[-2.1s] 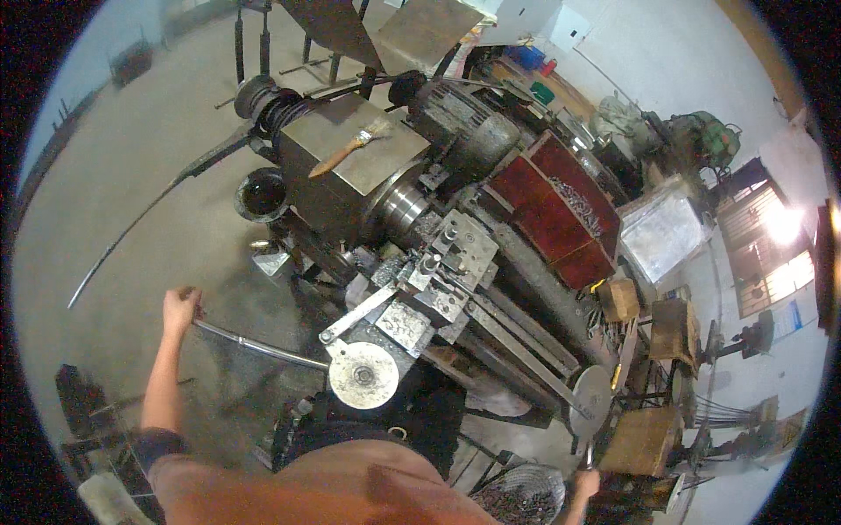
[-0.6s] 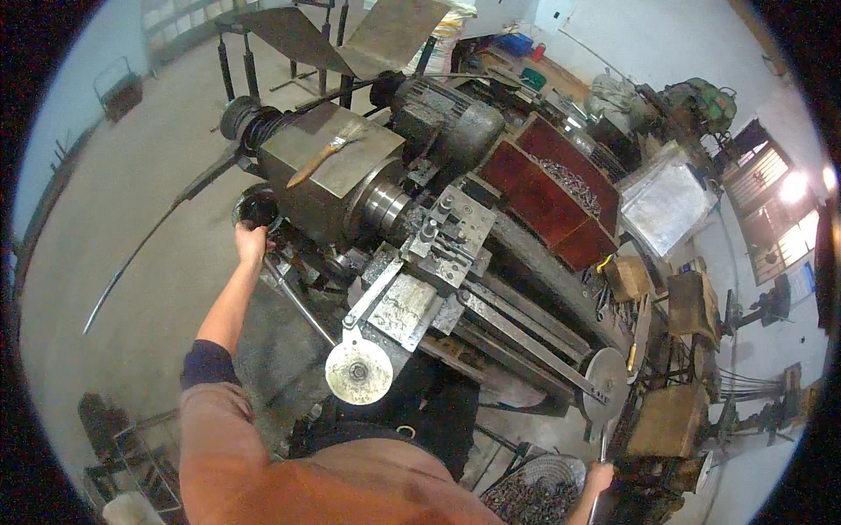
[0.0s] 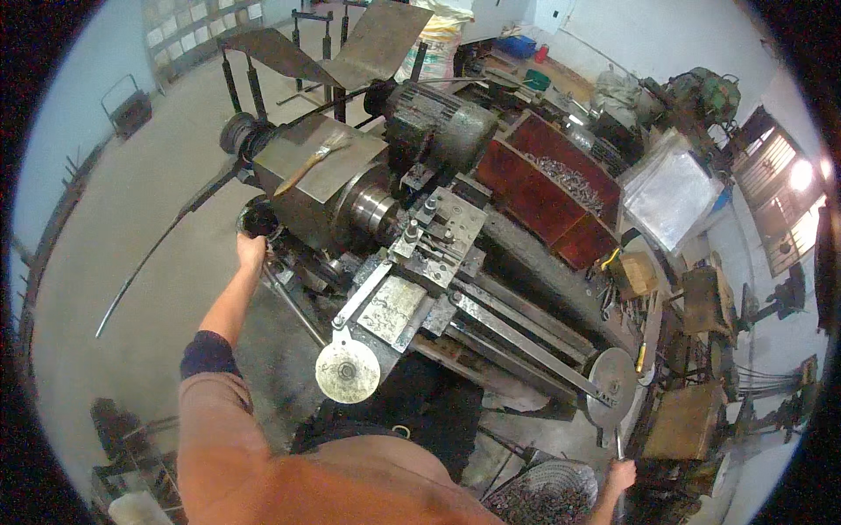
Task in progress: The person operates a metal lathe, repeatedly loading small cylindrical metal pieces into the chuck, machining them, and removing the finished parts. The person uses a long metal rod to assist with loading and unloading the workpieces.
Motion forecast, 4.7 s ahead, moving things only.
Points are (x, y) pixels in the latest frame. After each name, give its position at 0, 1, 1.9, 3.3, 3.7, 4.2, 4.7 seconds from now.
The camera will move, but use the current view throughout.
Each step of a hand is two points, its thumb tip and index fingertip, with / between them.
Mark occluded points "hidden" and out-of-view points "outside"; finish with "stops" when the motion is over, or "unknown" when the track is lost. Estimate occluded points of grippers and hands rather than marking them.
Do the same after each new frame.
long curved steel clamping lever: (168, 231) (168, 231) (160, 239) (200, 255) stops
steel feed lever with large grey disc: (620, 453) (637, 458) stops
left hand: (262, 235)/(254, 227) (289, 264)/(279, 269) (153, 246)/(148, 249) (439, 385)/(453, 374) (443, 381)/(455, 372) (444, 379)/(453, 370) (441, 387)/(445, 381)
right hand: (617, 462)/(624, 468) (562, 463)/(568, 460) (392, 229)/(398, 220) (461, 428)/(444, 391) (466, 420)/(447, 388) (452, 415)/(448, 386) (442, 417)/(447, 392)

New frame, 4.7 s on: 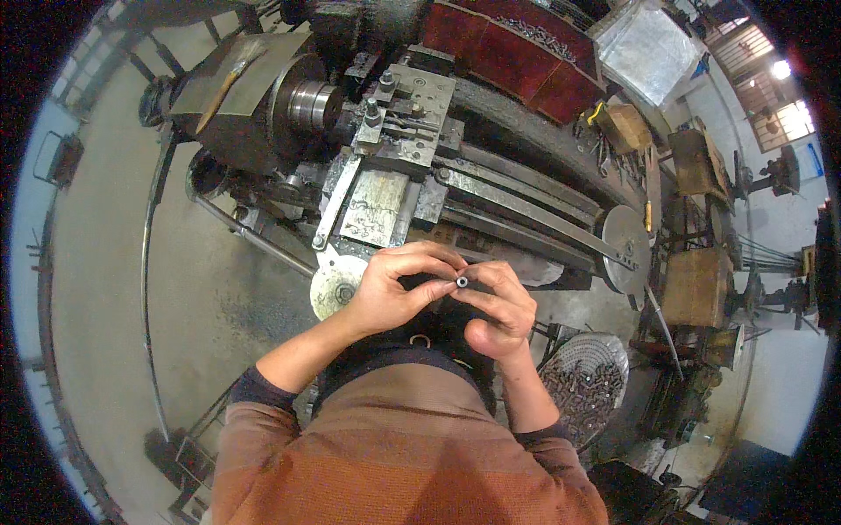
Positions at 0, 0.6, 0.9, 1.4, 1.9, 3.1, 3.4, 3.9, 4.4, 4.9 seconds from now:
small cylindrical metal piece: hidden hidden hidden hidden hidden hidden hidden (592, 335) (503, 250) (431, 219)
left hand: (451, 287)/(454, 278) (462, 294)/(461, 280) (458, 283)/(461, 283) (459, 281)/(461, 285) (445, 281)/(446, 278) (277, 213)/(280, 195) (270, 214)/(272, 196) (279, 209)/(279, 186) (502, 264)/(480, 254) (426, 231)/(408, 228)
right hand: (462, 323)/(459, 290) (456, 324)/(459, 296) (459, 328)/(455, 300) (475, 330)/(461, 299) (489, 323)/(473, 287) (593, 379)/(599, 372) (565, 370)/(569, 367) (575, 358)/(581, 340) (499, 309)/(501, 270) (459, 266)/(437, 240)

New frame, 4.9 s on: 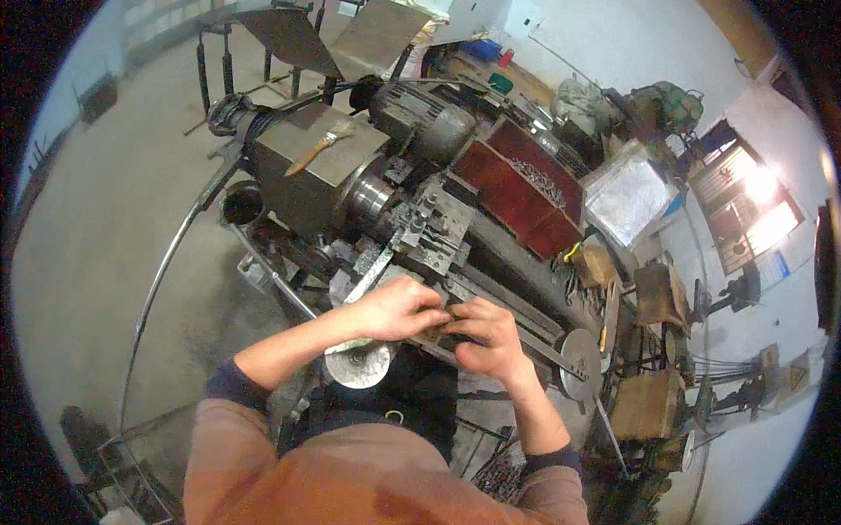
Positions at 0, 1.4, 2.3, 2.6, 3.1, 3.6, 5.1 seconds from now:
long curved steel clamping lever: (164, 260) (131, 219) (147, 221) stops
steel feed lever with pale round disc: (276, 278) (276, 278) (276, 278) (276, 278) (296, 300) (295, 299) (261, 337)
steel feed lever with large grey disc: (610, 430) (610, 430) (610, 430) (604, 420) (584, 435) stops
lathe tool carriage with tool posts: (434, 232) (434, 232) (434, 232) (437, 237) (434, 235) (426, 234) (416, 256)
small cylindrical metal piece: (447, 312) (402, 220) hidden hidden hidden hidden hidden
left hand: (443, 320)/(426, 316) (111, 242)/(111, 242) (236, 261)/(237, 259) (239, 238)/(237, 242) (256, 232)/(247, 229) (255, 231)/(249, 230) (186, 306)/(176, 298)
right hand: (459, 351)/(448, 328) (410, 231)/(406, 218) (579, 372)/(584, 360) (596, 426)/(606, 421) (575, 453)/(581, 453) stops

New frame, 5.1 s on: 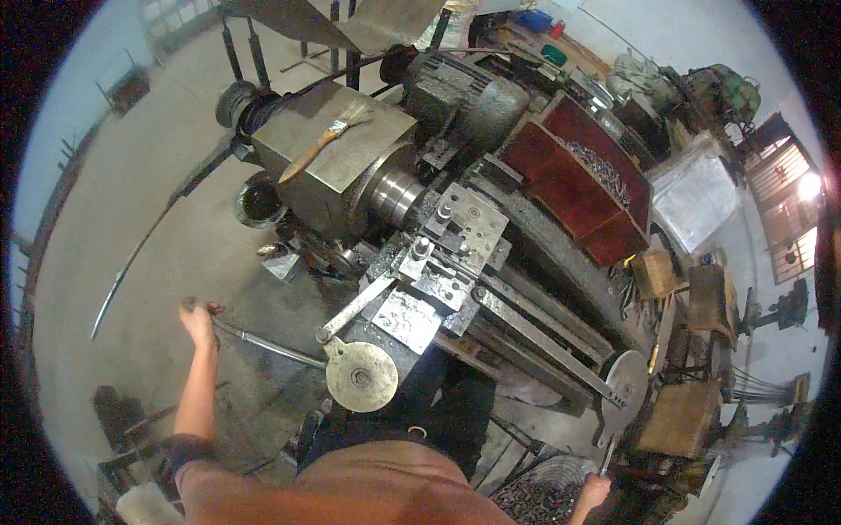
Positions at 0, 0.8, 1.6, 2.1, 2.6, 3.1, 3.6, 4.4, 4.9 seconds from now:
long curved steel clamping lever: (155, 228) (155, 228) (155, 228) (147, 237) (174, 254) (158, 275) (158, 275) (152, 223) (154, 227)
steel feed lever with large grey disc: (607, 462) (638, 455) (639, 468) stops
lathe tool carriage with tool posts: (453, 249) (448, 252) (435, 269) stops
small cylindrical metal piece: hidden hidden hidden hidden (409, 212) (418, 254) (423, 215) (419, 215) hidden
left hand: (205, 302)/(196, 294) (239, 269)/(231, 259) (276, 259)/(273, 251) (144, 245)/(139, 248) (196, 268)/(189, 272) (416, 259)/(426, 275) (277, 226)/(277, 205) (136, 245)/(135, 245) (241, 236)/(238, 227)
right hand: (595, 475)/(600, 482) (621, 452)/(639, 450) (618, 405)/(624, 392) (413, 213)/(416, 202) (424, 237)/(414, 217) (418, 322)/(414, 282) (435, 223)/(434, 210) (427, 219)/(433, 211) (439, 224)/(436, 202)

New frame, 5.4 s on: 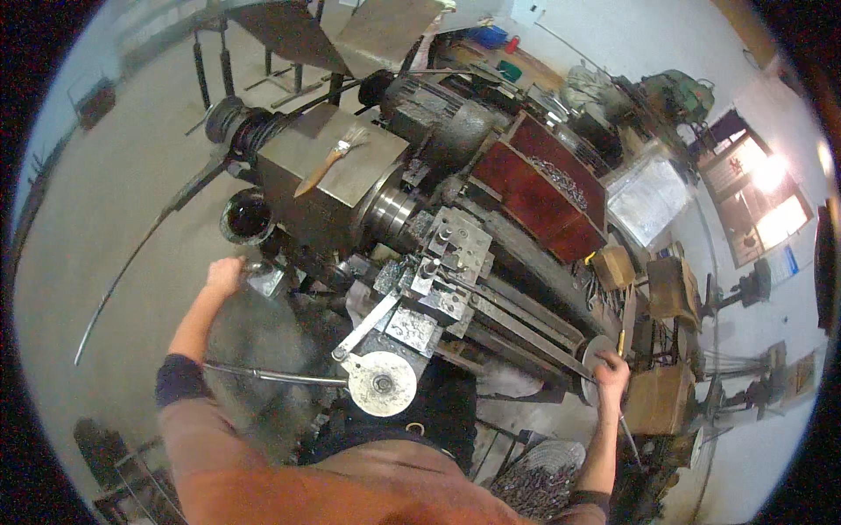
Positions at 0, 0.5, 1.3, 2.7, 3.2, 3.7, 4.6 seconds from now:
steel feed lever with pale round disc: (273, 375) (277, 376) (279, 363) (307, 323) (307, 312) (299, 312) (299, 312)
steel feed lever with large grey disc: (629, 437) (618, 424) (593, 438) (594, 437) (624, 435) stops
lathe tool carriage with tool posts: (448, 266) (451, 269) (451, 269) (461, 251) stops
left hand: (244, 271)/(243, 262) (197, 336)/(199, 340) (189, 302)/(192, 298) (255, 245)/(252, 244) (253, 240)/(253, 243) (271, 267)/(264, 267) (133, 249)/(126, 242)
right hand: (600, 369)/(602, 359) (610, 430)/(615, 432) (583, 454)/(590, 455) (587, 455)/(593, 457) (612, 429)/(623, 427) (558, 448)/(562, 441) (418, 236)/(419, 226)

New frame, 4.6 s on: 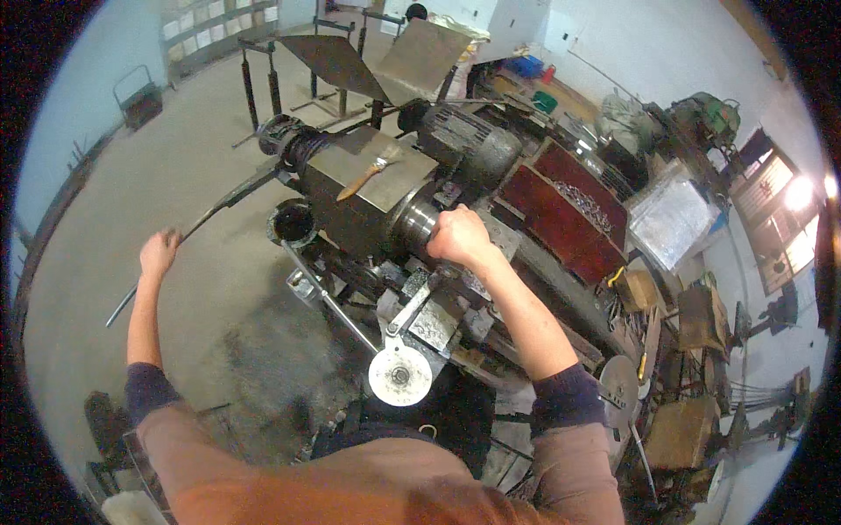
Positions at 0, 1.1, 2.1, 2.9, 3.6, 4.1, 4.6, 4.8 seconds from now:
long curved steel clamping lever: (192, 230) (268, 231) stops
small cylindrical metal piece: hidden hidden hidden hidden hidden (565, 482) (529, 377) (519, 371)
left hand: (185, 237)/(178, 231) (484, 374)/(495, 363) (486, 362)/(491, 356) (353, 297)/(352, 289) (349, 280)/(347, 269) (340, 278)/(341, 265) (513, 370)/(508, 361) (512, 376)/(497, 370)
right hand: (444, 243)/(446, 235) (504, 410)/(486, 378) (500, 399)/(491, 370) (582, 359)/(587, 336) (540, 503)/(545, 497) (549, 493)/(561, 481) (520, 421)/(529, 384) (506, 412)/(515, 380)

